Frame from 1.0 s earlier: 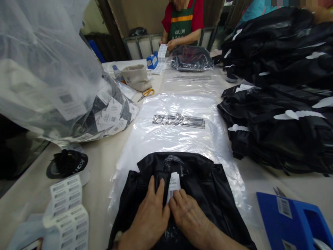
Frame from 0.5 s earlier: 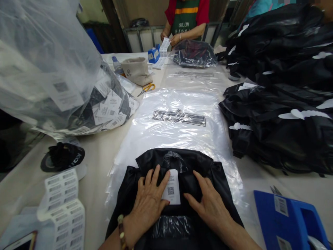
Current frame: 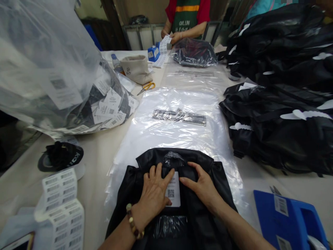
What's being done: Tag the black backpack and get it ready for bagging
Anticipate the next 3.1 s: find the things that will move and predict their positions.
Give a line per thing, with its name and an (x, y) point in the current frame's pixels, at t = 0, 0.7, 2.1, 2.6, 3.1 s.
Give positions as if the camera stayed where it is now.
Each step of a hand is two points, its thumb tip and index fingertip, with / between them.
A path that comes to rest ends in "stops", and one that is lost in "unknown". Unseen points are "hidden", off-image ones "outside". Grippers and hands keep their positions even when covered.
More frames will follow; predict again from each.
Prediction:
black backpack: (174, 201) (174, 201) (181, 181) (173, 174) hidden
clear printed plastic bag: (177, 137) (177, 137) (177, 137) (177, 137) (172, 132)
left hand: (165, 202)/(173, 169) (161, 184)/(167, 171) (181, 149)/(175, 154) (187, 168)/(182, 175) unknown
right hand: (182, 177)/(187, 163) (172, 199)/(167, 182) outside (189, 151)/(186, 147) (176, 133)/(177, 138)

